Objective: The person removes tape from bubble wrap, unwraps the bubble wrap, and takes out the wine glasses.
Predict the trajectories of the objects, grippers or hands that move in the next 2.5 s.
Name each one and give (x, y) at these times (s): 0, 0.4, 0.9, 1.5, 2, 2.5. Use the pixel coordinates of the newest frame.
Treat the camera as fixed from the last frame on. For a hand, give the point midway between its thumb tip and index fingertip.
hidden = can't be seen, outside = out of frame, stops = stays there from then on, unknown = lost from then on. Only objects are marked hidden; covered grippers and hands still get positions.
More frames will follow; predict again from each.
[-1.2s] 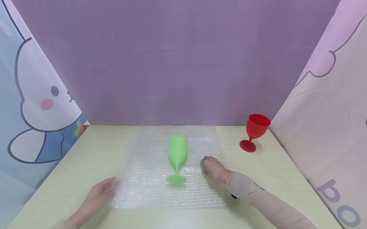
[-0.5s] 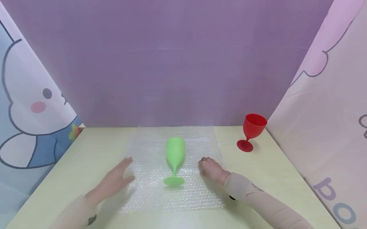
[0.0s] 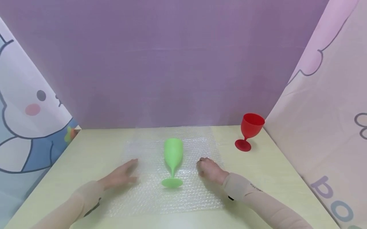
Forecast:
right hand: (199, 171) (199, 171) (198, 171) (184, 149) (173, 146) (168, 149)

